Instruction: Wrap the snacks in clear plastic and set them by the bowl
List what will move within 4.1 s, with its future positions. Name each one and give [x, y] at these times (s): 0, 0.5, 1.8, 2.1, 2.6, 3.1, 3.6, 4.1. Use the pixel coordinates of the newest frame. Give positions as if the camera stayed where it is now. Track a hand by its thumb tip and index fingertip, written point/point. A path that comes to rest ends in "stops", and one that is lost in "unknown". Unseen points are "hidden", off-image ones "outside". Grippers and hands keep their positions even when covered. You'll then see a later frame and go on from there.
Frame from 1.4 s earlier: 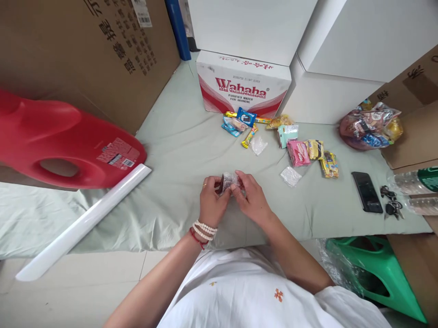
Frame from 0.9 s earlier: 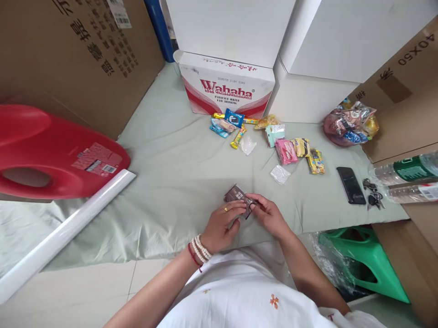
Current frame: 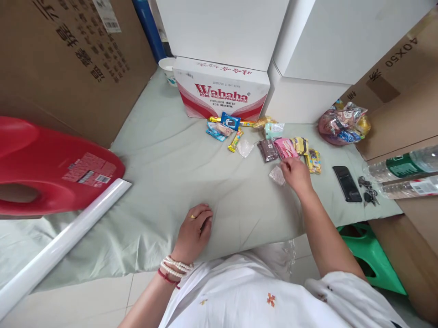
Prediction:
clear plastic sheet: [277, 175] [239, 179] [223, 177] [223, 177] [244, 172] stops
white paper cup: [168, 70] [168, 70] [145, 92] [153, 93] [251, 147] [272, 174] [249, 168] [240, 159]
crumpled whitish plastic wad: hidden hidden hidden hidden [222, 179] [247, 172] [274, 163] [288, 123]
left hand: [209, 218]/[215, 215] [223, 196]/[223, 194] [162, 115]/[156, 106] [152, 101]/[154, 105] [214, 196]/[226, 190] [222, 205]/[231, 194] [218, 206]/[227, 199] [212, 205]/[221, 200]
right hand: [281, 164]/[280, 163] [238, 183]/[241, 184] [242, 178]/[241, 179] [244, 179]/[240, 179] [261, 176]/[256, 169] [234, 194]/[232, 196] [281, 160]/[281, 153] [294, 115]/[299, 115]

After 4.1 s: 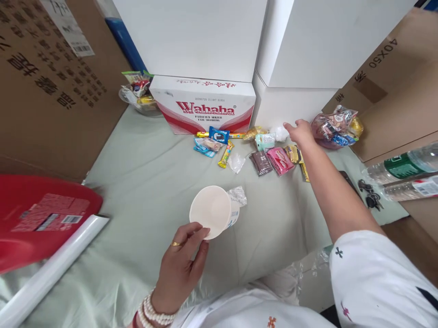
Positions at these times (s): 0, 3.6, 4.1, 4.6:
clear plastic bowl: [140, 100] [140, 100] [139, 93] [144, 120]
left hand: [201, 239]/[210, 232] [171, 224]/[178, 218] [159, 111]/[156, 102] [152, 135]/[155, 134]
right hand: [285, 125]/[290, 124] [309, 161]/[307, 159] unknown

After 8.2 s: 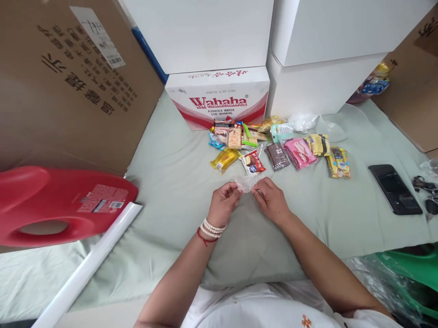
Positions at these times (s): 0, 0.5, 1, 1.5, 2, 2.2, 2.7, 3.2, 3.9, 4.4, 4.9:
clear plastic sheet: [246, 183] [245, 187] [256, 179] [257, 187] [257, 183] [258, 179] [243, 187] [244, 181] [245, 183] [245, 185] [244, 191]
left hand: [245, 189]/[241, 191] [249, 195]/[244, 200] [229, 200]/[224, 198] [227, 185]/[231, 186] [235, 191]/[233, 183] [244, 198]/[242, 189] [218, 184]/[215, 183] [246, 198]/[245, 196] [241, 192]/[241, 196] [251, 204]/[254, 207] [229, 184]/[224, 177]
right hand: [253, 190]/[252, 192] [249, 195]/[249, 191] [295, 163]/[297, 170] [292, 165]/[296, 168] [280, 174]/[283, 174] [242, 198]/[248, 200] [262, 184]/[265, 187] [250, 191]/[253, 192] [250, 190]/[249, 191] stops

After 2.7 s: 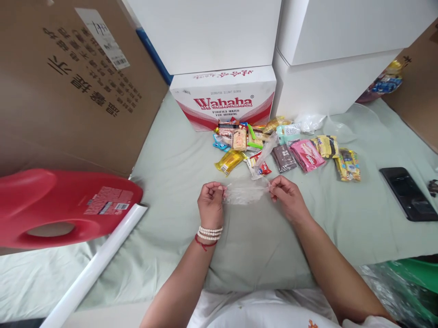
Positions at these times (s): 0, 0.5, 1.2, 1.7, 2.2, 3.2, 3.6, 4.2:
left hand: [223, 186]/[220, 185] [251, 201]/[250, 198] [247, 195]/[246, 199] [256, 208]/[260, 210] [234, 187]/[229, 179] [246, 199]/[244, 198] [249, 200]/[248, 201] [260, 219]/[256, 217]
right hand: [268, 187]/[271, 190] [255, 194]/[258, 195] [256, 193]/[255, 194] [256, 192]/[257, 194] [258, 191]/[256, 192] [246, 202]/[247, 201] [253, 198]/[253, 197] [257, 190]/[256, 188]

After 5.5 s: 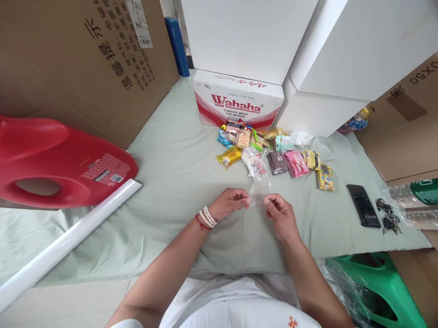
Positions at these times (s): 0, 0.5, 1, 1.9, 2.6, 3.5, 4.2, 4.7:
clear plastic sheet: [259, 187] [262, 187] [259, 219] [255, 216] [241, 224] [250, 220] [239, 211] [240, 217]
left hand: [254, 201]/[248, 205] [264, 211]/[255, 210] [234, 227]/[224, 232] [231, 207]/[228, 216] [215, 214]/[225, 219] [218, 186]/[216, 192] [216, 207]/[212, 188] [215, 208]/[211, 188]
right hand: [264, 200]/[263, 204] [264, 204]/[261, 206] [292, 223]/[291, 214] [285, 211]/[282, 214] [260, 203]/[259, 206] [288, 193]/[286, 194] [266, 210]/[262, 195] [260, 143]/[259, 135]

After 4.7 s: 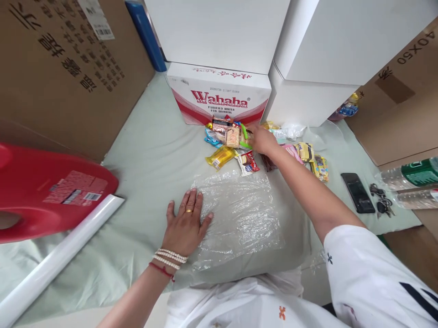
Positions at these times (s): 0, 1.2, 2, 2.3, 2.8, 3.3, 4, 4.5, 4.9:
green-ended snack bar: [246, 138] [250, 134] [237, 212] [231, 216] stops
green-ended snack bar: hidden [251, 131] [241, 196] [247, 191] [231, 207] [231, 205] [231, 205] [230, 207] [234, 205]
left hand: [210, 214]/[203, 193] [209, 214]/[203, 194] [210, 214]/[204, 194] [210, 214]/[204, 194] [210, 214]/[204, 194] [210, 214]/[204, 194] [210, 214]/[204, 194] [208, 214]/[201, 193] [203, 266]/[209, 244]
right hand: [251, 140]/[249, 131] [254, 145]/[256, 135] [250, 206]/[246, 195] [246, 198]/[246, 192] [236, 206]/[230, 198] [236, 206]/[230, 199] [235, 216]/[226, 198] [234, 217]/[226, 200] [272, 259]/[265, 243]

